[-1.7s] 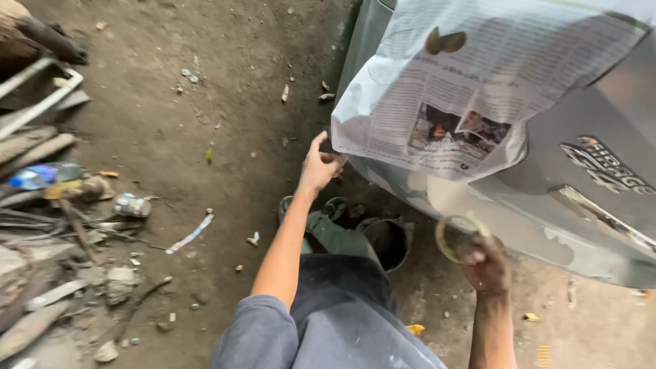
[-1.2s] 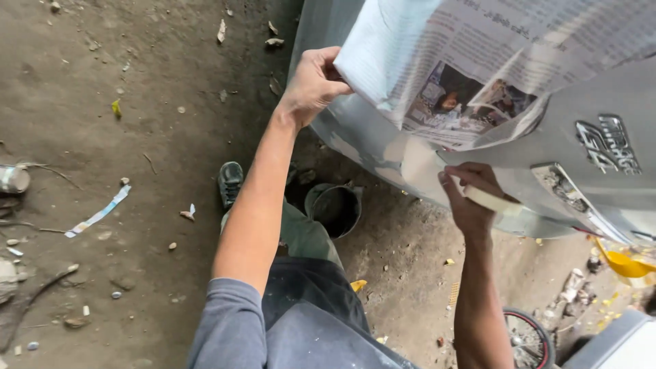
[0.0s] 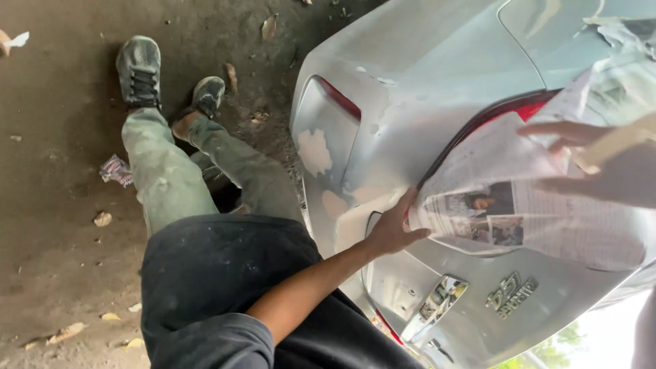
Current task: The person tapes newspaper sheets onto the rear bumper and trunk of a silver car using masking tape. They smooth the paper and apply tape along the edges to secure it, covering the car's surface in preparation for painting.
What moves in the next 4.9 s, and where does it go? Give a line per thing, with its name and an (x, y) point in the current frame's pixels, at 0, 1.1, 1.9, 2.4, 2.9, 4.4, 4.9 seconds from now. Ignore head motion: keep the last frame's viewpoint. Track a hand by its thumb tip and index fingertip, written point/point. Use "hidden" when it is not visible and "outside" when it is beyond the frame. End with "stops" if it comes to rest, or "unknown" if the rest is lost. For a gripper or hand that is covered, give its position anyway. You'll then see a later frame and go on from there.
masking tape roll: (613, 144) (576, 37) (513, 45) (533, 32) hidden (624, 59) outside
large newspaper sheet: (518, 195) (539, 186) (529, 177) (526, 171) (525, 174) (545, 159) (550, 161)
left hand: (429, 234)/(410, 185) (455, 168)/(443, 130) (431, 202)/(425, 185) (452, 174)/(462, 143) (473, 159)/(479, 122) (550, 117)/(539, 92) (569, 100)/(554, 80)
right hand: (549, 188)/(528, 140) (511, 111)/(488, 57) (507, 80)/(509, 27) (525, 74)/(537, 15) unknown

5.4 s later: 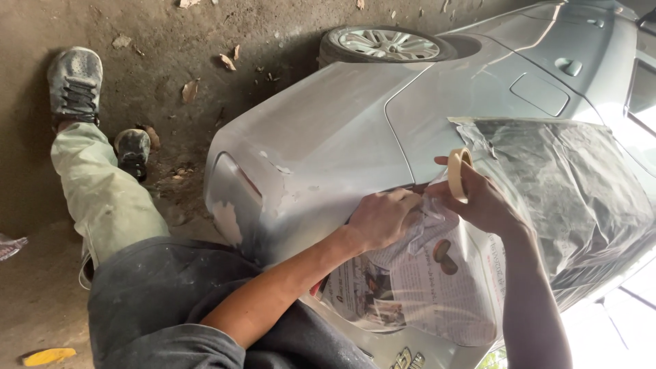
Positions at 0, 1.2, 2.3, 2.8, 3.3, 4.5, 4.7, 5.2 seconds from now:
masking tape roll: (460, 174) (449, 167) (443, 166) (442, 162) (459, 187) (441, 195) stops
left hand: (420, 220)/(419, 202) (401, 220)/(403, 213) (404, 198)/(403, 191) (402, 233)/(408, 212) (413, 222)/(410, 195) (417, 204)/(410, 196) stops
right hand: (436, 200)/(436, 157) (421, 194)/(433, 148) (407, 204)/(427, 150) (409, 203)/(426, 172) (464, 176)/(456, 181) (425, 217)/(422, 190) (426, 218)/(422, 188) (427, 218)/(425, 185)

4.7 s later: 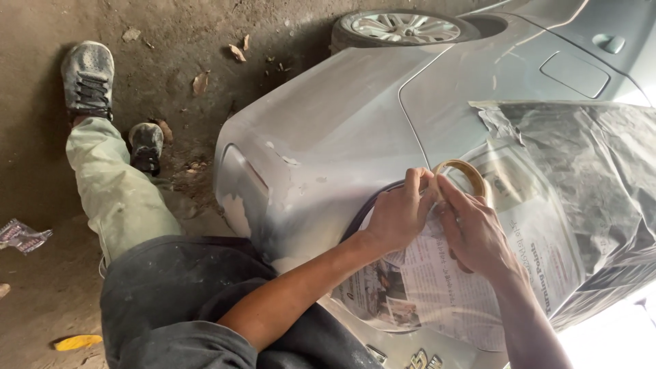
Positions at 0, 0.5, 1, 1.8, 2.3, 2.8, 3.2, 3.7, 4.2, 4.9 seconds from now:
masking tape roll: (459, 183) (457, 181) (464, 187) (458, 178) (446, 161) (469, 152) (472, 144) (460, 147) (504, 134) (472, 135)
large newspaper sheet: (422, 266) (421, 267) (424, 270) (427, 271) (428, 270) (428, 267) (430, 271) (433, 282) stops
left hand: (434, 191)/(425, 181) (435, 193)/(430, 181) (434, 188)/(426, 188) (433, 188)/(426, 185) (420, 183)/(412, 178) (424, 184)/(414, 172) (438, 211)/(427, 185) (441, 218)/(425, 186) (441, 215)/(425, 186) (437, 198)/(425, 174)
right hand: (443, 207)/(440, 175) (444, 207)/(442, 171) (445, 209)/(437, 180) (445, 193)/(445, 195) (461, 174)/(480, 122) (443, 172)/(440, 166) (449, 161)/(444, 167) (432, 168)/(435, 175) (461, 153)/(462, 163) (450, 157)/(451, 164)

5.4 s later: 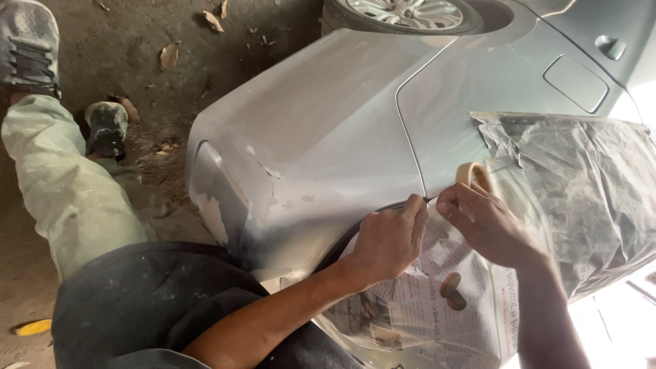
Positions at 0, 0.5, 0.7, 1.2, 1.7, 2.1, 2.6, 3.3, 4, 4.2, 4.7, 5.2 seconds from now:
masking tape roll: (475, 180) (470, 168) (469, 166) (485, 165) (526, 177) (480, 355) outside outside (484, 332) outside outside outside
large newspaper sheet: (420, 295) (420, 303) (422, 303) (423, 292) (415, 293) (396, 287) stops
left hand: (427, 214)/(417, 216) (435, 245)/(427, 218) (434, 246)/(426, 217) (429, 241)/(422, 208) (410, 214)/(423, 189) (448, 362)/(450, 305) outside outside (519, 316)/(522, 311) (465, 342)/(458, 327) outside/(289, 359) (291, 350)/(292, 344)
right hand: (444, 207)/(444, 206) (441, 192)/(441, 197) (441, 194)/(440, 196) (436, 196)/(449, 175) (486, 191)/(486, 171) outside/(531, 353) outside outside (473, 305)/(446, 315) outside outside outside

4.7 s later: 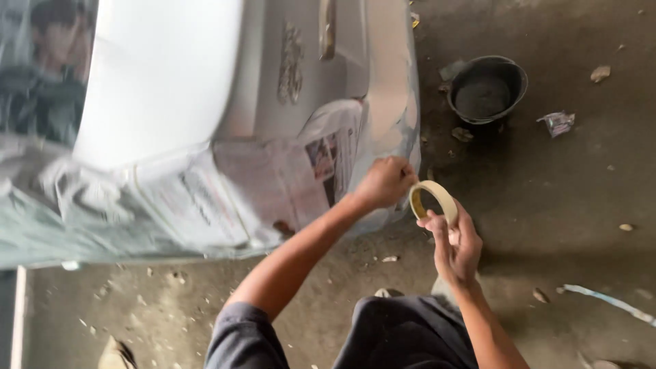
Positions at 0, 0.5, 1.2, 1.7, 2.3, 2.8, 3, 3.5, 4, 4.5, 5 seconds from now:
masking tape roll: (433, 204) (413, 124) (391, 119) (415, 112) (451, 113) (507, 115) outside outside outside hidden hidden
left hand: (412, 180)/(409, 182) (393, 95)/(389, 93) (363, 103)/(365, 104) (402, 94)/(393, 91) (383, 112)/(366, 107) (510, 82)/(497, 90) outside outside outside outside outside
right hand: (436, 223)/(442, 202) (422, 117)/(433, 101) (404, 101)/(401, 98) (428, 100)/(431, 101) (410, 131)/(412, 152) (520, 127)/(505, 153) outside outside unknown

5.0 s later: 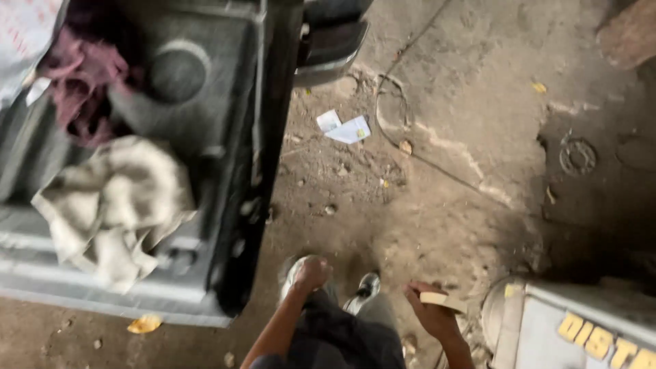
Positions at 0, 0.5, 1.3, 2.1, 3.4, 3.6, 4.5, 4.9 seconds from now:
masking tape roll: (443, 301) (403, 210) (419, 154) (337, 298) outside hidden hidden hidden
small newspaper strip: (344, 128) (344, 128) (382, 145) outside outside outside outside outside
left hand: (328, 266)/(322, 265) (334, 162)/(329, 156) (368, 155)/(371, 153) outside outside outside unknown
right hand: (403, 285)/(405, 283) (383, 207)/(382, 205) (397, 156)/(397, 143) (357, 325)/(344, 324) outside outside outside unknown

